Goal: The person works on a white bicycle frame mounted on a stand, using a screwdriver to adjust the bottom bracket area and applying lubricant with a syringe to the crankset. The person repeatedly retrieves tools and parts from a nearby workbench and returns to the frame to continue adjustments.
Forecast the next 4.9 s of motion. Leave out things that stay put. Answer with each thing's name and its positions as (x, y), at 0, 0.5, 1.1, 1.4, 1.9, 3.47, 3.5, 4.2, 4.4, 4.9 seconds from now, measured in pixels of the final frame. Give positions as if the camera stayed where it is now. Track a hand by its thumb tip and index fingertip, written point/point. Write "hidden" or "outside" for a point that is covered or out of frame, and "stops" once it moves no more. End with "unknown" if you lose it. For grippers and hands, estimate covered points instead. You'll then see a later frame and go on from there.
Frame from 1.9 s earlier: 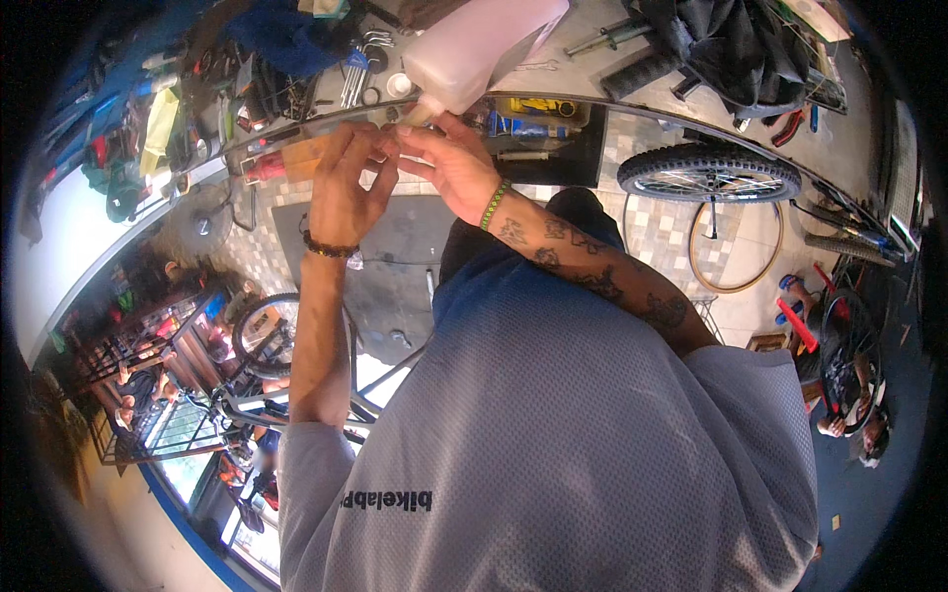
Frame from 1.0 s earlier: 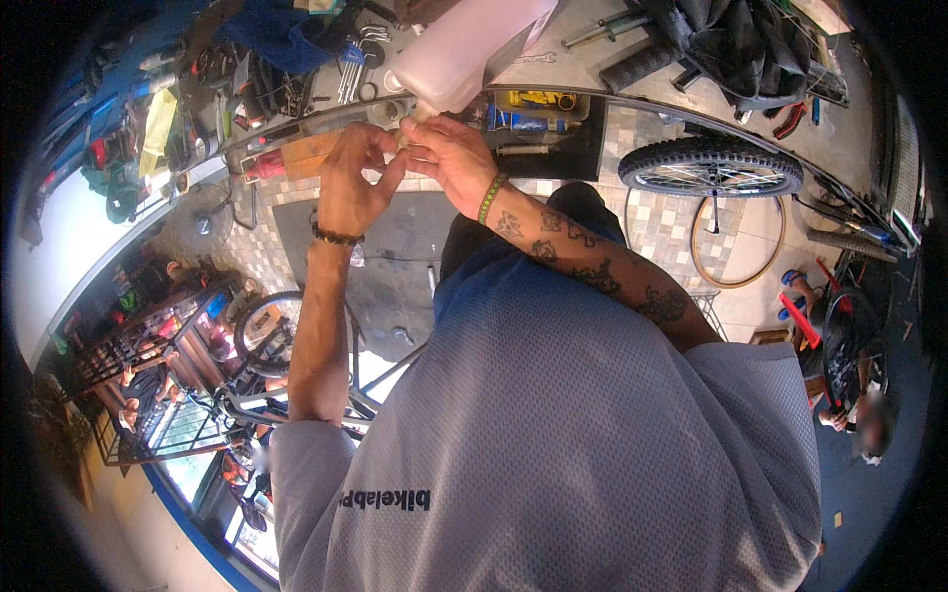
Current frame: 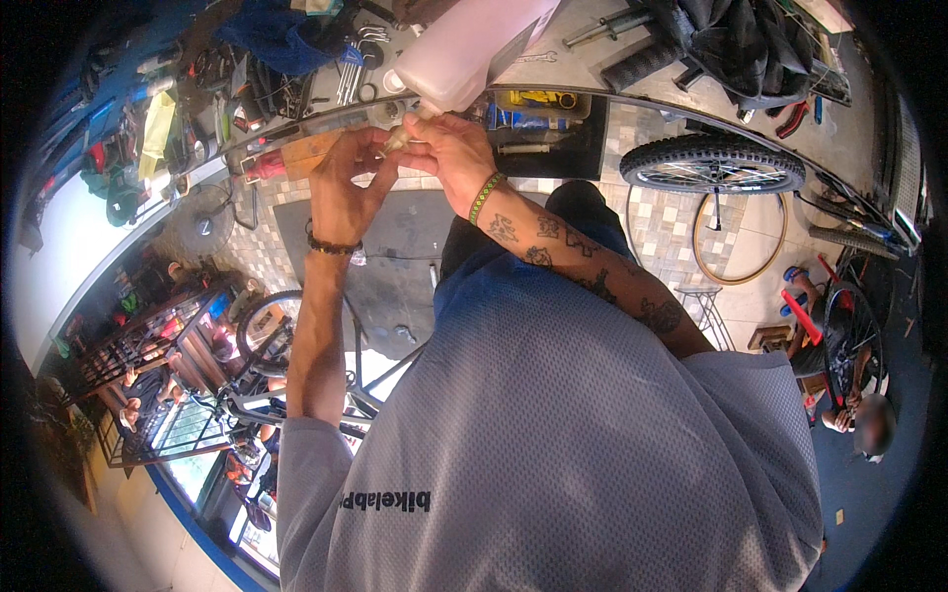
plastic syringe with brass tip: (401, 133) (401, 138) (402, 139) (402, 140) (401, 143) (401, 153) (401, 152) (389, 142) (382, 112) (371, 19)
translucent pinkish plastic bottle: (470, 44) (470, 44) (470, 44) (470, 44) (470, 44) (470, 44) (470, 44) (470, 44) (487, 24) outside
left hand: (394, 157)/(381, 136) (391, 162)/(385, 135) (389, 166)/(389, 137) (388, 167)/(391, 138) (380, 178)/(396, 137) (360, 218)/(393, 153) (360, 217)/(393, 151) (351, 191)/(355, 158) (339, 153)/(339, 126) (292, 43)/(276, 26)
right hand: (409, 113)/(402, 125) (410, 114)/(406, 128) (410, 114)/(405, 124) (410, 113)/(405, 121) (413, 114)/(407, 120) (417, 123)/(409, 124) (416, 122)/(409, 123) (437, 156)/(440, 137) (527, 46)/outside outside

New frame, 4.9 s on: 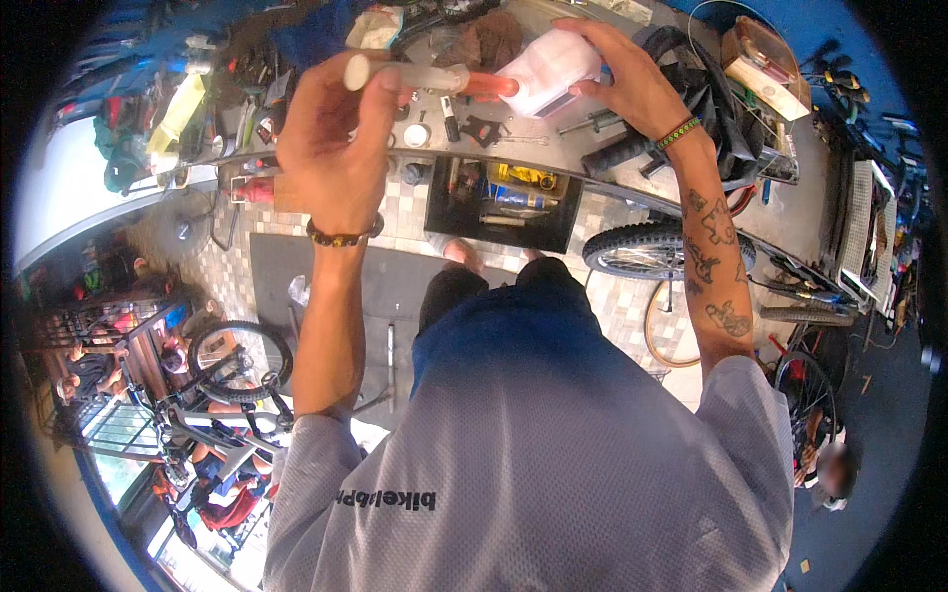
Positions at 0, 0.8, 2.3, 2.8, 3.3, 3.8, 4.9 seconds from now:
plastic syringe with brass tip: (441, 80) (403, 95) (362, 85) (372, 73) (352, 91) (234, 188) (281, 368)
translucent pinkish plastic bottle: (550, 73) (571, 67) (566, 74) (566, 74) (566, 74) (566, 74) hidden
left hand: (382, 76)/(372, 57) (306, 122)/(322, 120) (345, 71)/(344, 65) (351, 51)/(344, 54) (334, 97)/(337, 81) (224, 258)/(240, 225) (277, 385)/(276, 366)
right hand: (576, 78)/(559, 22) (601, 79)/(590, 15) (360, 102)/(384, 92) (365, 95)/(385, 86) (337, 94)/(352, 84) (225, 193)/(229, 190) (284, 49)/(296, 30)

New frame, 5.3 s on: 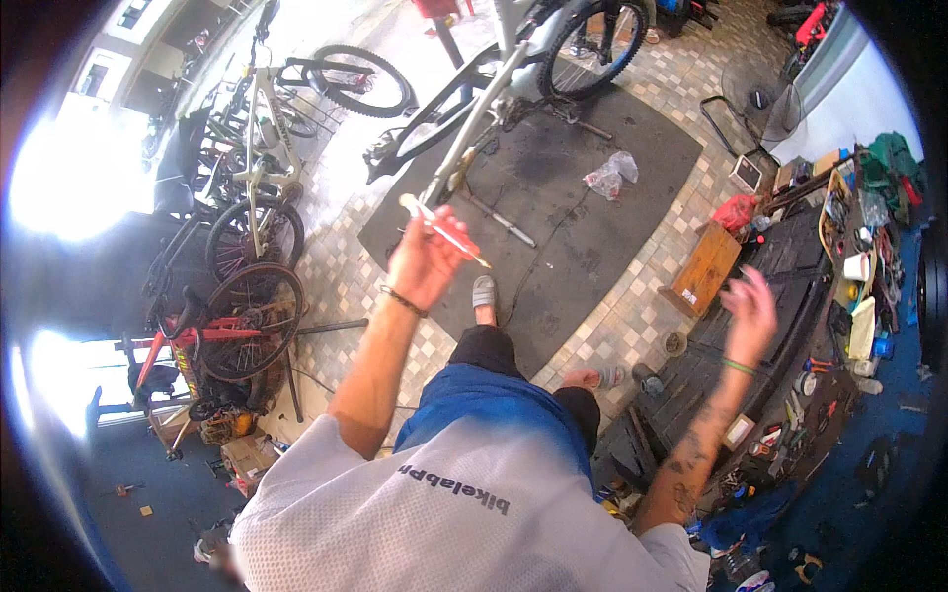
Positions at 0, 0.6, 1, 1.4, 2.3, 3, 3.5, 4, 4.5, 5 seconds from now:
plastic syringe with brass tip: (444, 229) (348, 193) (354, 206) (353, 199) (352, 204) (350, 190) stops
small silver hex key: hidden hidden (403, 145) (400, 146) (415, 146) (419, 131) (406, 132) stops
left hand: (411, 210)/(448, 212) (330, 177)/(349, 178) (338, 190)/(356, 191) (338, 184)/(355, 185) (338, 189)/(356, 191) (335, 175)/(353, 178) (337, 172)/(353, 173) (333, 178)/(349, 180) stops
right hand: (742, 291)/(750, 273) (408, 142)/(413, 138) (410, 143)/(412, 140) (409, 144)/(413, 142) (420, 146)/(418, 141) (412, 140)/(414, 135) (404, 135)/(401, 127) (424, 115)/(418, 118) stops

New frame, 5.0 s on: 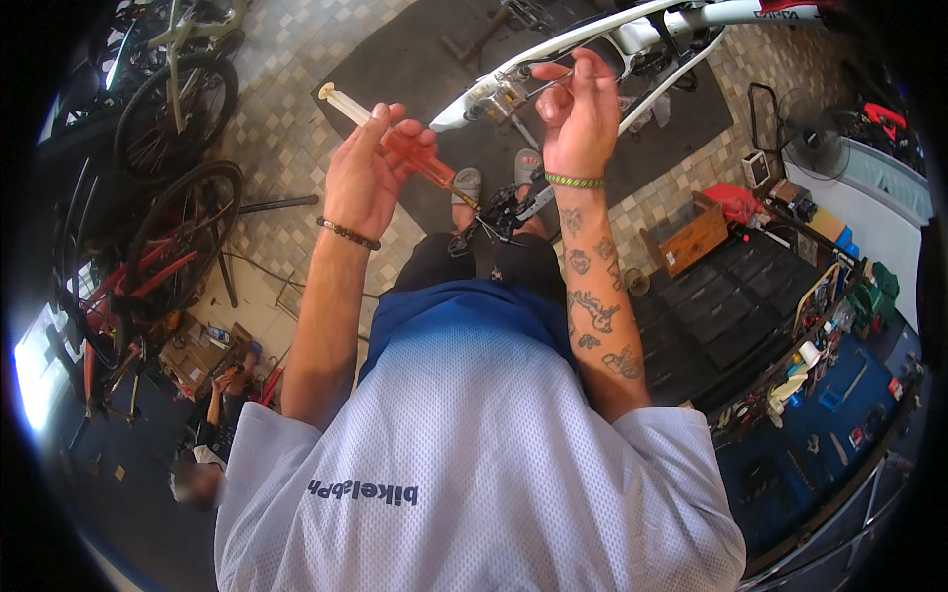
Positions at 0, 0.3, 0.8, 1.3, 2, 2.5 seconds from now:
plastic syringe with brass tip: (398, 141) (402, 139) hidden hidden (402, 105) (400, 56)
right hand: (590, 60)/(566, 53) (531, 80)/(548, 71) (531, 85)/(542, 65) (536, 86)/(549, 77) (543, 81)/(542, 70) (526, 91)/(535, 75)

